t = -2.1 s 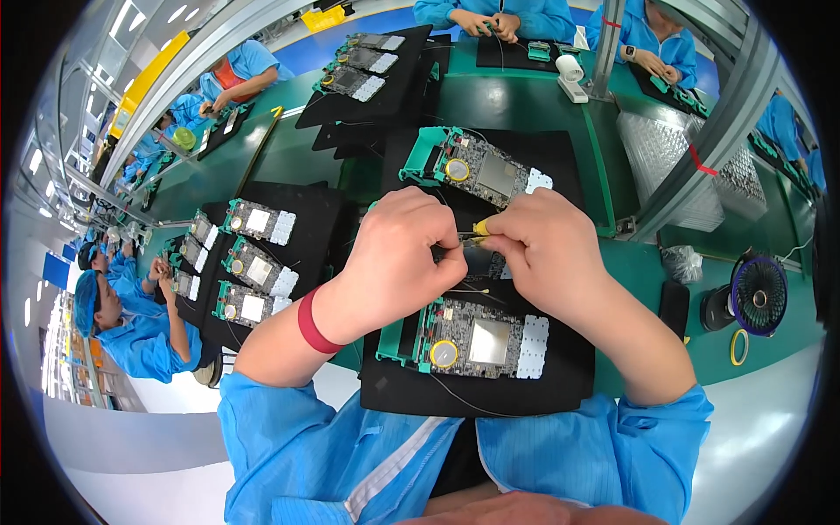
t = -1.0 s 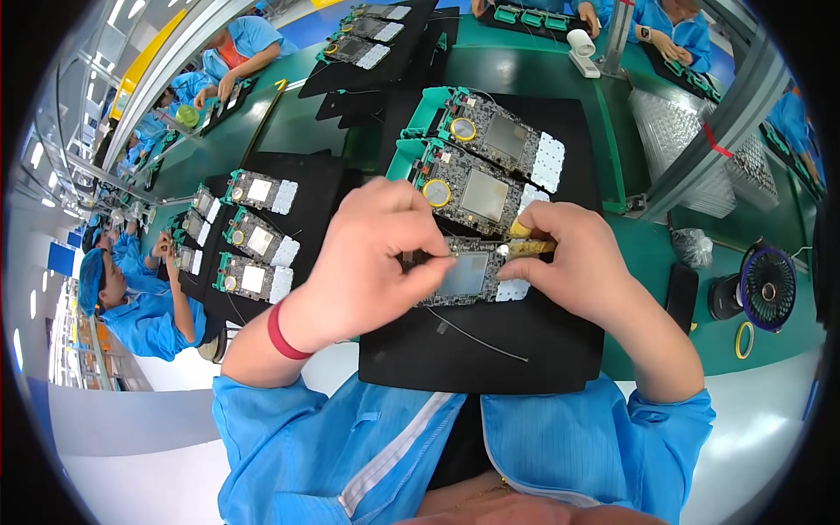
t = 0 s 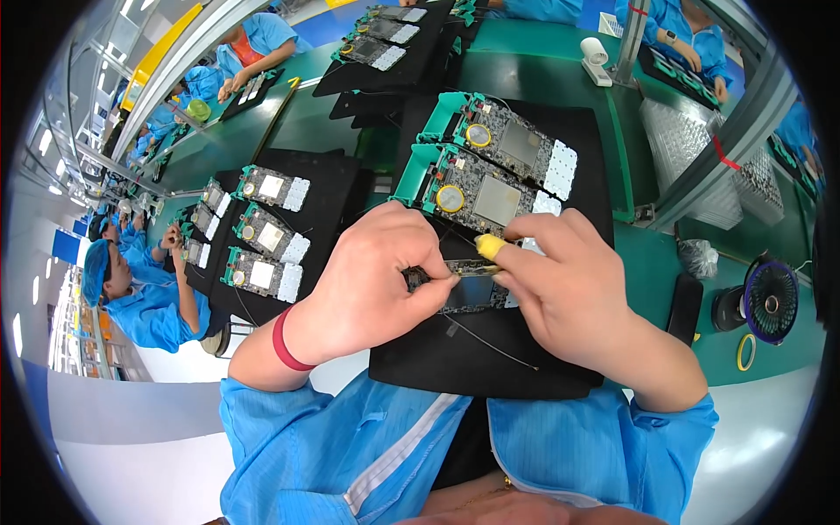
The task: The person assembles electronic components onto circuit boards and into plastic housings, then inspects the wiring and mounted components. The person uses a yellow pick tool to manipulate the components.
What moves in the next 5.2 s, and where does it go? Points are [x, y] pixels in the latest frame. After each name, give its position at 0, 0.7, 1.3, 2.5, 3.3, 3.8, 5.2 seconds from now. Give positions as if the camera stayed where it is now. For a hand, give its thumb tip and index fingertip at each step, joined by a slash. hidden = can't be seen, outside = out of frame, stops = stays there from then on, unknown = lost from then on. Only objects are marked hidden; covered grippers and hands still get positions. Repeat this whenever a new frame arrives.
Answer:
yellow pick tool: [486, 269] [567, 255] [620, 259] [604, 197] [561, 168] [568, 188] [371, 177]
black foam tray: [496, 249] [496, 249] [490, 238] [258, 217] [257, 232] stops
circuit board in green housing: [504, 139] [504, 139] [514, 127] [195, 266] [247, 268] stops
circuit board in green housing: [480, 197] [480, 197] [494, 175] [221, 232] [279, 225] [316, 249] [301, 228]
circuit board in green housing: [466, 287] [496, 284] [489, 258] [255, 178] [286, 193] [286, 193] [342, 200]
left hand: [439, 282]/[428, 279] [415, 281]/[412, 217] [412, 180]/[431, 173] [259, 230]/[267, 223] [390, 143]/[388, 110] [345, 281]/[353, 243] [302, 236]/[311, 202]
right hand: [507, 280]/[503, 255] [557, 279]/[560, 230] [606, 267]/[624, 222] [584, 177]/[569, 175] [547, 179]/[554, 145] [556, 195]/[561, 158] [386, 196]/[386, 165]

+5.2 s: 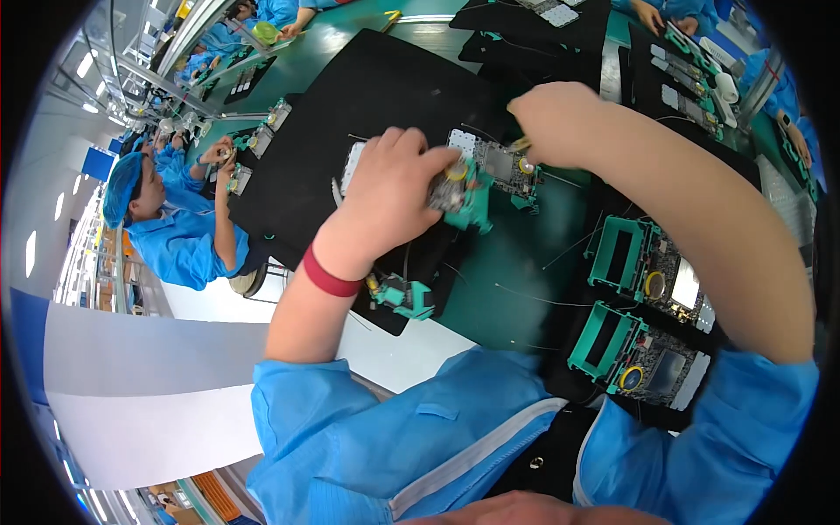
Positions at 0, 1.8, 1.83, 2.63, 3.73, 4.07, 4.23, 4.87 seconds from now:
yellow pick tool: [520, 144] [509, 266] [502, 252] [538, 179] [491, 121] [546, 123] [541, 133] [550, 181]
black foam tray: [381, 171] [381, 171] [381, 171] [395, 207] [276, 156] [285, 173] [289, 173] [315, 146]
circuit board in green housing: [387, 289] [477, 300] [467, 290] [357, 233] [241, 174] [257, 210] [261, 208] [268, 199]
circuit board in green housing: [433, 186] [343, 132] [346, 130] [364, 145] [273, 125] [272, 139] [271, 138] [280, 179]
circuit board in green housing: [496, 164] [419, 91] [419, 91] [441, 114] [326, 111] [355, 102] [355, 102] [375, 88]
left hand: [424, 196]/[452, 156] [318, 206]/[299, 164] [319, 205]/[299, 161] [312, 215]/[294, 195] [246, 201]/[242, 191] [259, 229]/[263, 226] [255, 233]/[247, 230] [377, 96]/[382, 69]
right hand: [537, 172]/[538, 135] [515, 304]/[530, 273] [515, 299]/[528, 265] [498, 161]/[510, 175] [435, 111]/[442, 117] [497, 115]/[502, 121] [498, 130]/[504, 136] [555, 208]/[556, 182]

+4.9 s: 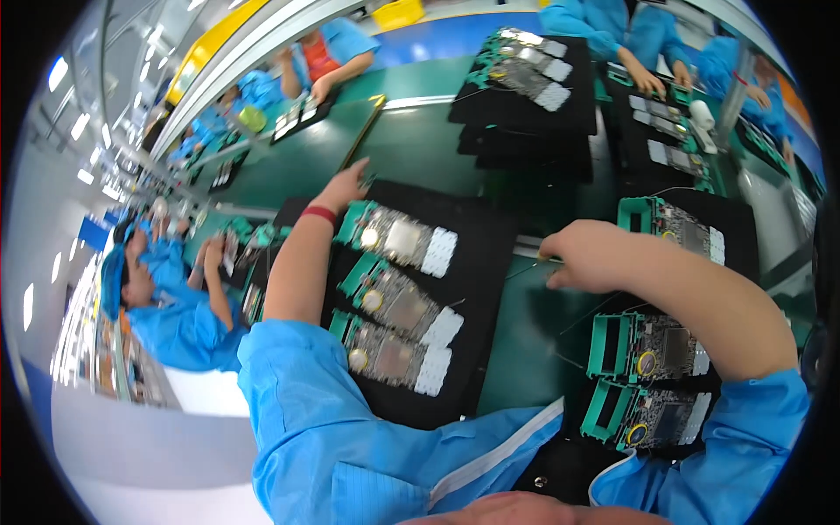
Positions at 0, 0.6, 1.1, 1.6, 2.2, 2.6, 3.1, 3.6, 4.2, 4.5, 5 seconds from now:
yellow pick tool: [546, 260] [568, 279] [570, 283] [500, 219] [471, 166] [515, 213] [573, 283] [566, 283] [561, 282] [517, 318] [613, 267]
circuit board in green housing: [362, 177] [254, 127] [269, 243] [296, 254] stops
black foam tray: [413, 302] [413, 302] [413, 302] [407, 305] [404, 296] [398, 273] [450, 309] [467, 311] [464, 326] [437, 314] [461, 315]
circuit board in green housing: [398, 238] [398, 238] [398, 238] [398, 235] [410, 229] [413, 200] [490, 280] [485, 264] [511, 354] [452, 363] [490, 361]
circuit board in green housing: [400, 301] [400, 301] [400, 301] [401, 298] [391, 293] [367, 273] [420, 310] [403, 250] [475, 274] [439, 299] [461, 309]
circuit board in green housing: [390, 354] [390, 354] [390, 354] [385, 349] [357, 338] [334, 330] [372, 318] [369, 246] [475, 235] [446, 256] [468, 269]
left hand: [365, 183]/[367, 154] [259, 135]/[232, 130] [258, 260]/[262, 254] [275, 324]/[269, 307] [335, 393]/[330, 368] [316, 399]/[330, 367] [389, 413]/[393, 363] [341, 326]/[363, 293] [367, 399]/[394, 359] [392, 384]/[380, 364] [459, 374]/[464, 343]
right hand: [554, 287]/[552, 259] [567, 297]/[561, 274] [570, 300]/[563, 276] [511, 243]/[512, 222] [460, 194]/[483, 177] [490, 168]/[508, 150] [546, 293]/[538, 283] [583, 211]/[564, 228] [538, 267]/[543, 270] [496, 314]/[502, 322] [600, 302]/[600, 280]

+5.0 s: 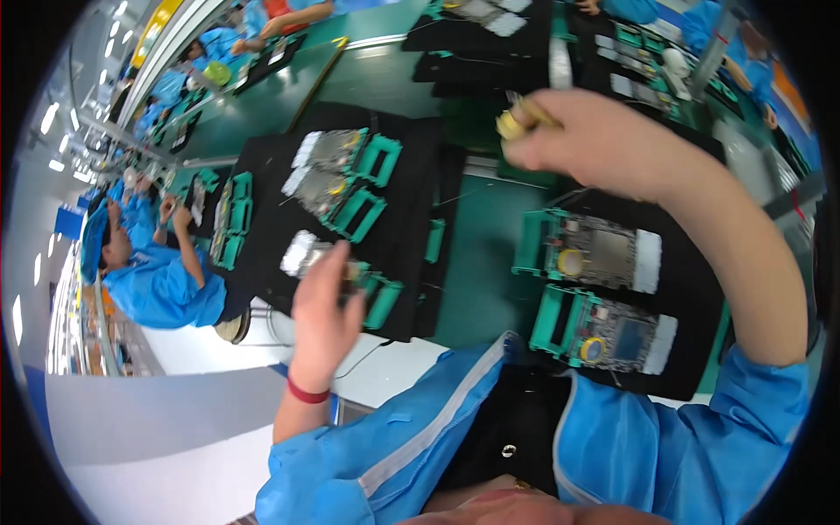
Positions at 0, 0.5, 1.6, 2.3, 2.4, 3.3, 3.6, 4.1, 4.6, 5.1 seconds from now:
yellow pick tool: [538, 115] [620, 252] [707, 199] [707, 212] [712, 210] [687, 203] [723, 204] [686, 258] stops
circuit board in green housing: [627, 150] [627, 150] [645, 197] [659, 218] [661, 216] [647, 213] [670, 192] stops
circuit board in green housing: [588, 252] [600, 255] [677, 271] [677, 271] [677, 271] [677, 271] [677, 271] [672, 260] [664, 260] [672, 260]
left hand: [348, 293]/[342, 248] [514, 261]/[490, 180] [629, 154]/[632, 137] [638, 208]/[639, 207] [637, 207]/[638, 206] [630, 207]/[630, 206] [634, 197]/[640, 179] [635, 243]/[641, 235] [626, 250]/[632, 244] [627, 246]/[629, 243]
right hand: [518, 166]/[525, 144] [616, 287]/[616, 222] [689, 194]/[696, 188] [693, 214]/[705, 202] [701, 214]/[711, 202] [661, 211]/[664, 201] [705, 214]/[714, 183] [666, 275]/[689, 245] [666, 275]/[688, 245] [675, 271]/[689, 240]

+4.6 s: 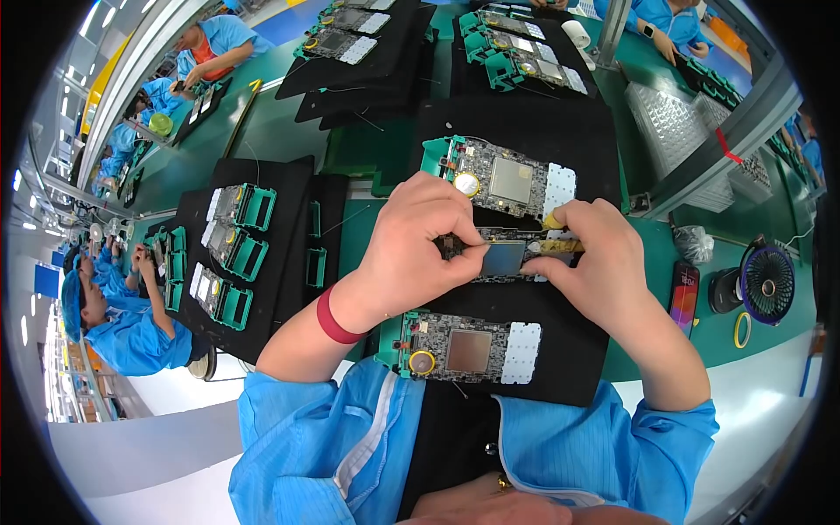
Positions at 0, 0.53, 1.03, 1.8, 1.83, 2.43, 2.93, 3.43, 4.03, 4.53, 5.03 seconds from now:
yellow pick tool: [556, 245] [540, 247] [560, 247] [535, 360] [524, 365] [522, 288] [503, 297] [524, 301] [531, 306] [616, 281] [496, 253]
black foam tray: [509, 252] [509, 252] [509, 252] [509, 252] [509, 252] [509, 252] [509, 252] [509, 252] [509, 252] [511, 243] [486, 245]
circuit board in green housing: [499, 180] [499, 180] [499, 180] [499, 180] [499, 180] [499, 180] [499, 180] [499, 180] [499, 180] [495, 181] [475, 132]
circuit board in green housing: [493, 257] [495, 257] [497, 259] [490, 247] [490, 247] [490, 247] [490, 247] [490, 247] [490, 247] [500, 270] [479, 224]
circuit board in green housing: [457, 349] [457, 349] [457, 349] [456, 350] [454, 350] [466, 307] [467, 313] [466, 319] [470, 326] [520, 340] [513, 314]
left hand: [471, 250]/[465, 245] [471, 246]/[460, 244] [472, 246]/[463, 245] [365, 298]/[371, 280] [385, 311]/[387, 293] [447, 310]/[444, 306] [445, 310]/[437, 309] [444, 319]/[436, 318] [450, 343]/[444, 341] [456, 317]/[456, 242] [330, 313]/[354, 246]
right hand: [539, 266]/[558, 228] [538, 261]/[543, 226] [533, 259]/[527, 235] [535, 334]/[540, 289] [519, 355]/[521, 311] [512, 300]/[521, 277] [513, 309]/[516, 283] [498, 315]/[494, 296] [509, 325]/[512, 320] [604, 288]/[635, 232] [618, 246]/[600, 219]

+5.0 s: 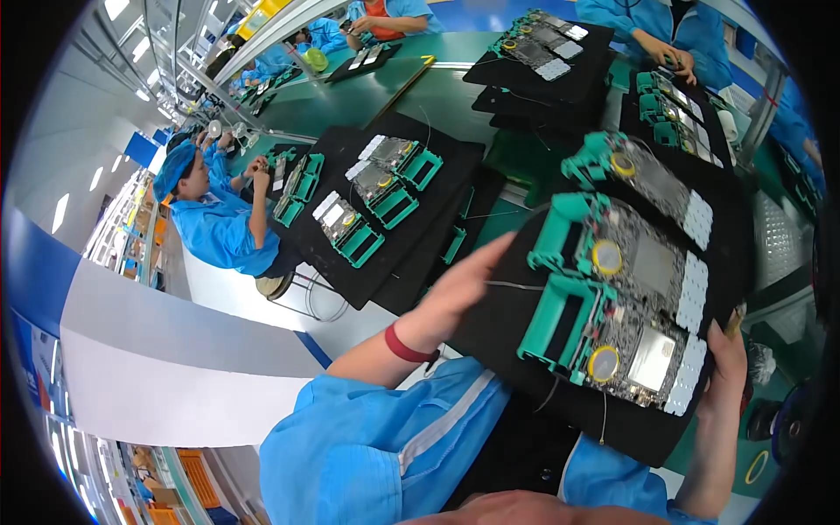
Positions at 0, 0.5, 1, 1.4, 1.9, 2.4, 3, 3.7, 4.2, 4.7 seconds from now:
yellow pick tool: [626, 291] [497, 193] [622, 232] [719, 286] [747, 208] [721, 213] [712, 283] [665, 407] [684, 331] [689, 256]
black foam tray: [617, 282] [406, 176] [372, 187] [369, 178] [402, 185] stops
circuit board in green housing: [640, 184] [412, 90] [368, 147] [368, 144] [389, 148] stops
circuit board in green housing: [623, 260] [364, 140] [340, 177] [340, 175] [366, 184] stops
circuit board in green housing: [617, 348] [337, 221] [319, 212] [321, 213] [348, 223] stops
black foam tray: hidden [629, 301] [629, 301] [629, 301] [629, 301] [624, 292] [639, 342] [632, 305] stops
circuit board in green housing: hidden [685, 223] [685, 223] [685, 223] [685, 223] [691, 226] [737, 358] [600, 374] stops
circuit board in green housing: hidden [687, 285] [687, 285] [687, 285] [687, 285] [686, 285] [690, 382] [659, 314] stops
circuit board in green housing: hidden [629, 371] [629, 371] [629, 371] [629, 371] [622, 351] [608, 327] [679, 246] [679, 246] [665, 263]
left hand: [480, 280]/[508, 235] [302, 251]/[321, 215] [298, 220]/[305, 217] [307, 241]/[312, 230] [490, 361]/[501, 338] [503, 294]/[533, 305] [477, 288]/[542, 270] [582, 171]/[561, 143] [644, 219]/[649, 169] [650, 237]/[651, 233]
right hand: [713, 324]/[705, 299] [476, 214]/[486, 191] [612, 249]/[601, 237] [717, 292]/[706, 280] [737, 209]/[740, 200] [711, 220]/[717, 212] [747, 390]/[730, 380] [665, 414]/[665, 401] [665, 385]/[687, 361] [660, 269]/[681, 263]

